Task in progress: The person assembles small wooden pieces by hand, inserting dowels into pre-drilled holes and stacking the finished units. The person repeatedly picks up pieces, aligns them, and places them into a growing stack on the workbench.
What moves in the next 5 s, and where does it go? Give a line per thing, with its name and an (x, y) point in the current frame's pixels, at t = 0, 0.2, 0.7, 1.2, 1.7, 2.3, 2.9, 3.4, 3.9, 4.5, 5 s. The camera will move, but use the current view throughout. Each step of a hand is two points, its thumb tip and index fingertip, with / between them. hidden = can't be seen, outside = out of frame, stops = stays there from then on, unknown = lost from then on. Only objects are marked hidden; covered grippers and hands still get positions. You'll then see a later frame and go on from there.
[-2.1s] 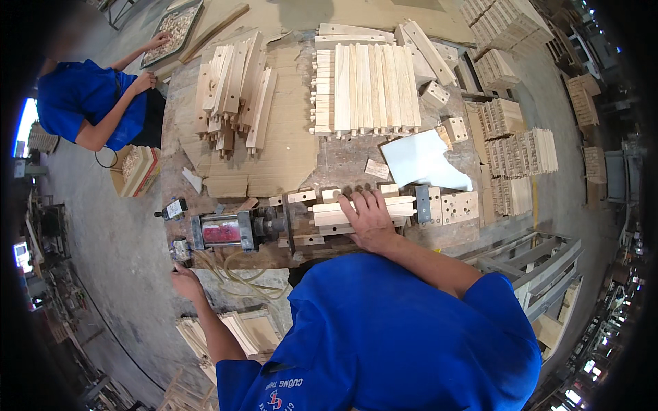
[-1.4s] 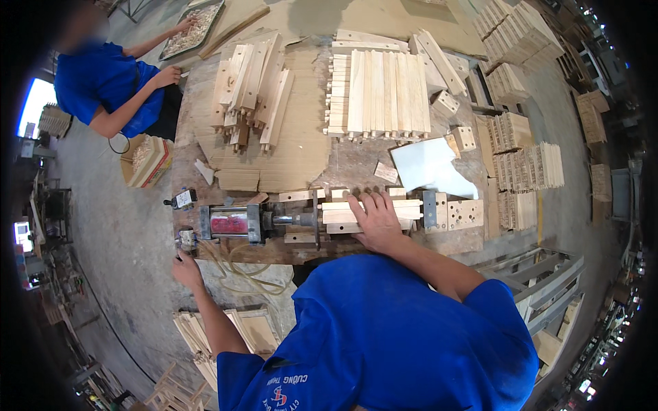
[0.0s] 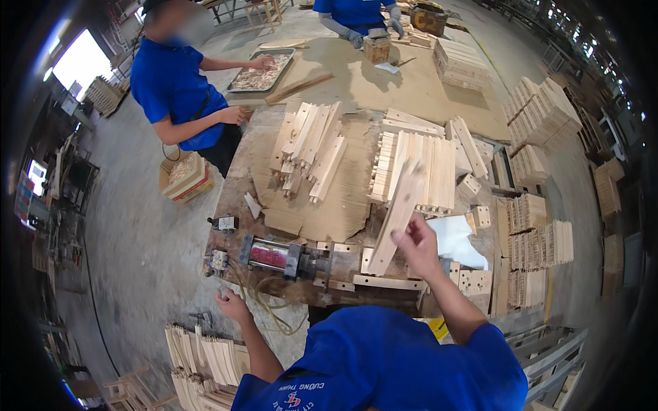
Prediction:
pair of doweled wooden slats: (397, 216) (418, 196) (419, 185) (406, 177) (386, 165) stops
pair of doweled wooden slats: hidden hidden hidden hidden hidden hidden hidden hidden (322, 143) (319, 137) (327, 179)
left hand: (224, 283)/(215, 286) (230, 286)/(223, 289) (238, 288)/(231, 288) (241, 290)/(235, 290) (242, 291)/(238, 290) (241, 292)/(239, 292) (240, 293)/(239, 294) (238, 295)/(238, 296) (270, 209)/(261, 201) (310, 162)/(293, 142) (316, 229)/(323, 217)
right hand: (397, 231)/(398, 213) (432, 182)/(415, 177) (436, 168)/(413, 169) (412, 163)/(406, 172) (378, 159)/(396, 163) (392, 153)/(381, 148) (385, 162)/(379, 161) (381, 169)/(378, 166) (380, 271)/(376, 266) (399, 271)/(396, 265) (358, 235)/(352, 228)

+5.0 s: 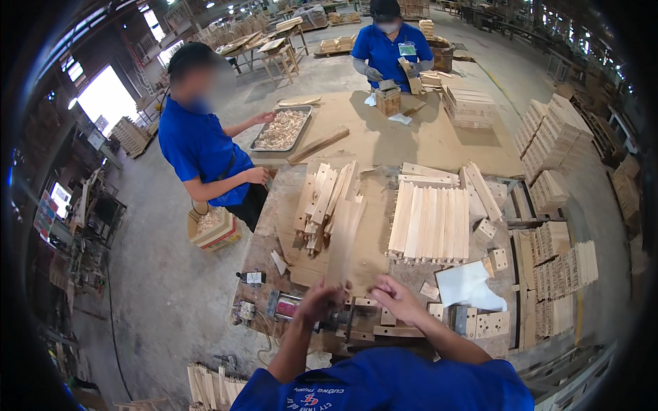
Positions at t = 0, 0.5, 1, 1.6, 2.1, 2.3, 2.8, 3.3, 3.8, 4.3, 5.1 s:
pair of doweled wooden slats: (343, 242) (378, 287) (376, 307) (363, 292) (399, 312) (395, 318) (400, 320) (405, 320) (406, 320) (410, 319) (412, 320)
left hand: (335, 287)/(342, 276) (363, 320)/(366, 305) (378, 295)/(379, 282) (365, 282)/(362, 275) (336, 313)/(335, 306) (290, 313)/(291, 307) (240, 331)/(238, 326) (229, 329)/(229, 330) (239, 315)/(235, 319) stops
right hand: (374, 291)/(370, 284) (368, 296)/(367, 282) (373, 320)/(369, 298) (376, 319)/(385, 285) (417, 328)/(415, 304) (408, 330)/(404, 308) (410, 331)/(408, 309) (396, 329)/(402, 308) (393, 333)/(400, 305) stops

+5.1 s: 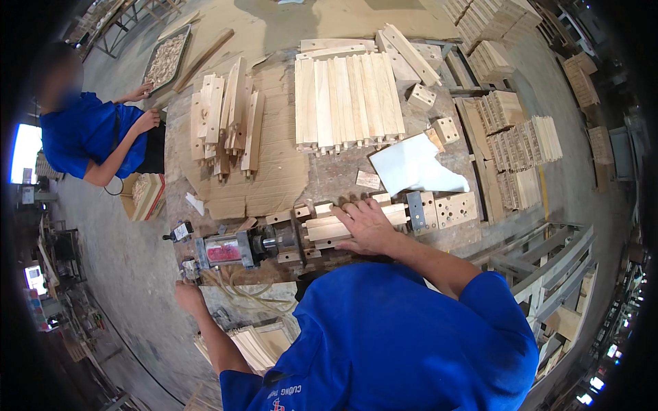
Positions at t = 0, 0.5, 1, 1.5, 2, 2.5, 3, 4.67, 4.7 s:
pair of doweled wooden slats: (356, 223) (355, 223) (352, 222) (350, 216) (310, 160) (320, 147) (389, 104) (336, 60) (336, 59)
right hand: (338, 246)/(336, 207) (350, 238)/(345, 210) (364, 228)/(361, 210) (360, 222)/(358, 207) (327, 188)/(330, 147) (327, 180)/(337, 139) (412, 83)/(379, 82) (347, 74)/(339, 53) (347, 74)/(339, 52)

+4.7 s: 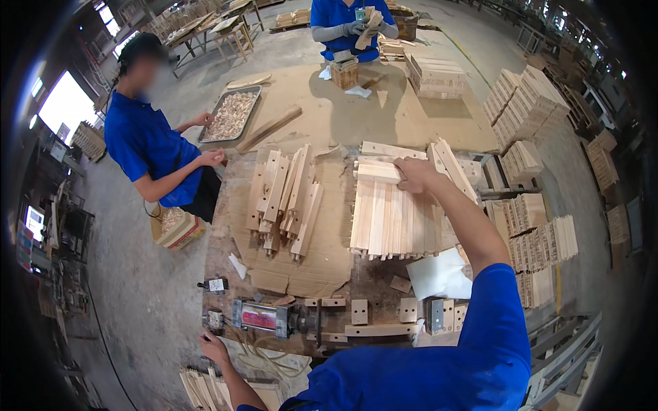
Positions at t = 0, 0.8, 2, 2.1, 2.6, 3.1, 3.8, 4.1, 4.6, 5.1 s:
pair of doweled wooden slats: hidden (292, 198) (294, 203) (293, 212) (312, 275) (320, 292) (324, 309) (325, 312) (317, 318) (321, 309)
left hand: (202, 326)/(203, 330) (280, 242)/(269, 235) (305, 229)/(303, 231) (304, 242)/(307, 244) (318, 316)/(320, 308) (310, 291)/(313, 281) (315, 293)/(330, 282) (315, 294)/(327, 285) (309, 294)/(327, 286) (316, 294)/(325, 281)
right hand: (400, 188)/(395, 164) (417, 217)/(419, 188) (399, 296)/(399, 285) (382, 298)/(380, 286) (322, 286)/(319, 278) (321, 309)/(323, 288) (330, 313)/(329, 311) (334, 319)/(332, 303) (339, 307)/(321, 304) (338, 318)/(336, 291)

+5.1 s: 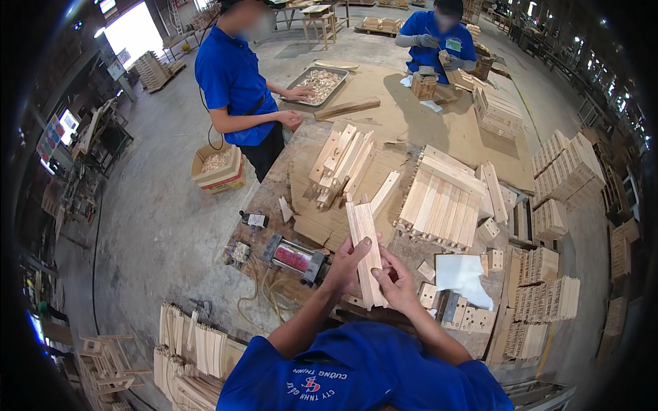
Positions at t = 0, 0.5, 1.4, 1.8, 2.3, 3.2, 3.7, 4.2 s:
pair of doweled wooden slats: (367, 254) (370, 253) (395, 289) (402, 297) stops
left hand: (367, 241)/(375, 234) (372, 244)/(375, 234) (298, 254)/(298, 247) (238, 258)/(239, 255) (223, 256)/(216, 259) (224, 249)/(226, 259) (230, 254)/(224, 265) (233, 251)/(226, 261)
right hand: (375, 272)/(381, 248) (373, 275)/(384, 244) (405, 300)/(402, 280) (406, 307)/(407, 283) (388, 313)/(404, 277) stops

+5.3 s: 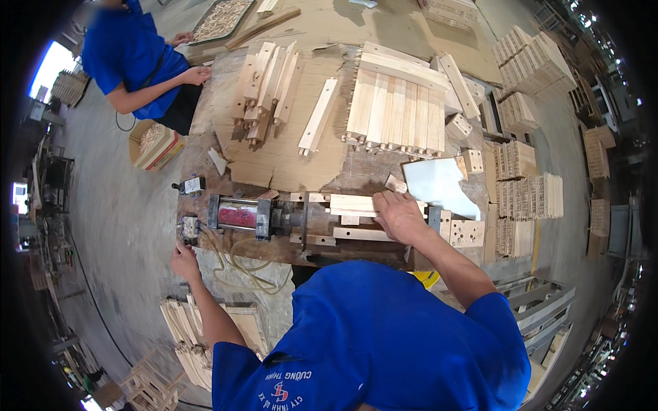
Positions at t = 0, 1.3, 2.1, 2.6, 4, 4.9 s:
pair of doweled wooden slats: (374, 207) (425, 138) (408, 90) (403, 80) stops
wooden slat with two holes: hidden hidden hidden (288, 86) (296, 78) (308, 105)
left hand: (176, 235)/(185, 242) (175, 233)/(184, 242) (175, 232)/(182, 240) (176, 234)/(183, 242) (291, 109)/(267, 98) (317, 139)/(286, 128)
right hand: (378, 219)/(379, 200) (442, 124)/(415, 121) (410, 108)/(410, 85) (404, 96)/(403, 72) (387, 209)/(389, 196) (368, 217)/(367, 204)

